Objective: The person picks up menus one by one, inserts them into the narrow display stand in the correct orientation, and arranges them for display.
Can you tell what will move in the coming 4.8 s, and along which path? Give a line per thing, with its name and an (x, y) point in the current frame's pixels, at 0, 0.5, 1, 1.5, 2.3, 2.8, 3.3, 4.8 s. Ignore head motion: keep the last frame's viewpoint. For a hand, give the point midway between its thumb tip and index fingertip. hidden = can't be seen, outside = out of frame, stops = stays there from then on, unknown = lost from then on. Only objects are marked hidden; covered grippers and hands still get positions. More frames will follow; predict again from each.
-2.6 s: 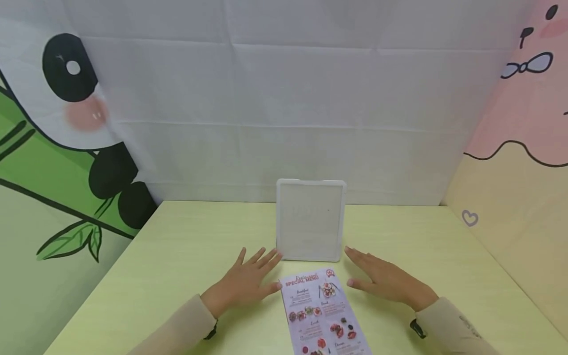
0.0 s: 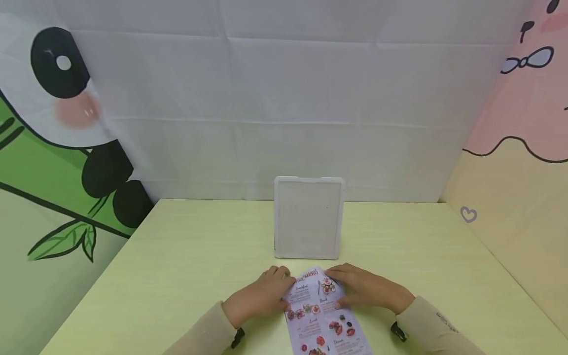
printed special menu sheet: (322, 315) (321, 317) (322, 316) (320, 309) (314, 297) (313, 286) (313, 275) (311, 221)
left hand: (285, 292) (283, 297) (280, 296) (282, 290) (282, 283) (283, 272) (283, 261) (285, 218)
right hand: (322, 286) (321, 288) (322, 288) (325, 291) (319, 276) (320, 273) (320, 263) (327, 220)

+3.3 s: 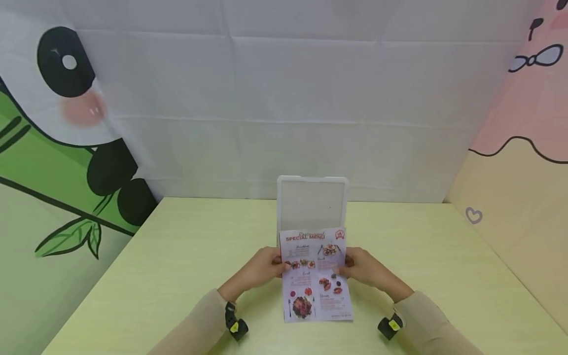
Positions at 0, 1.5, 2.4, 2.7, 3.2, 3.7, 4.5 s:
printed special menu sheet: (315, 275) (314, 220) (313, 195) (311, 185) (309, 167) (307, 153) (310, 148)
left hand: (285, 261) (287, 217) (284, 186) (282, 177) (281, 160) (278, 146) (274, 139)
right hand: (323, 263) (329, 219) (327, 192) (324, 189) (326, 177) (327, 160) (325, 145)

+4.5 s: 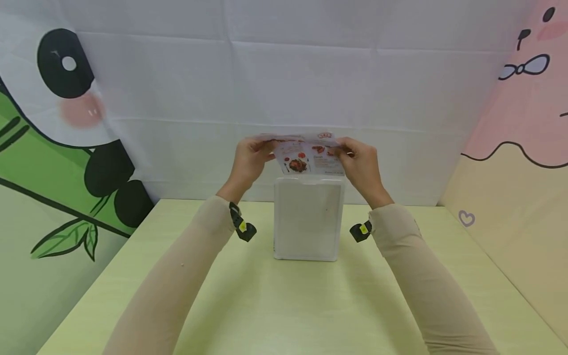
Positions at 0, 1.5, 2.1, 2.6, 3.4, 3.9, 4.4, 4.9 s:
printed special menu sheet: (307, 151) (305, 156) (303, 159) (303, 161) (304, 166) (306, 169) stops
left hand: (273, 141) (271, 146) (271, 150) (271, 152) (273, 157) (274, 159) (276, 162) (276, 163)
right hand: (323, 148) (319, 153) (317, 157) (318, 160) (318, 165) (319, 169) stops

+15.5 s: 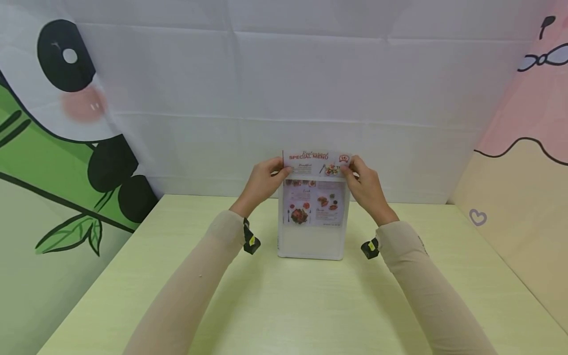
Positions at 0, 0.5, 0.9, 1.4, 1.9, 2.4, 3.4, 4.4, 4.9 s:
printed special menu sheet: (315, 191) (315, 192) (315, 194) (315, 196) (315, 197) (314, 198) (313, 200) stops

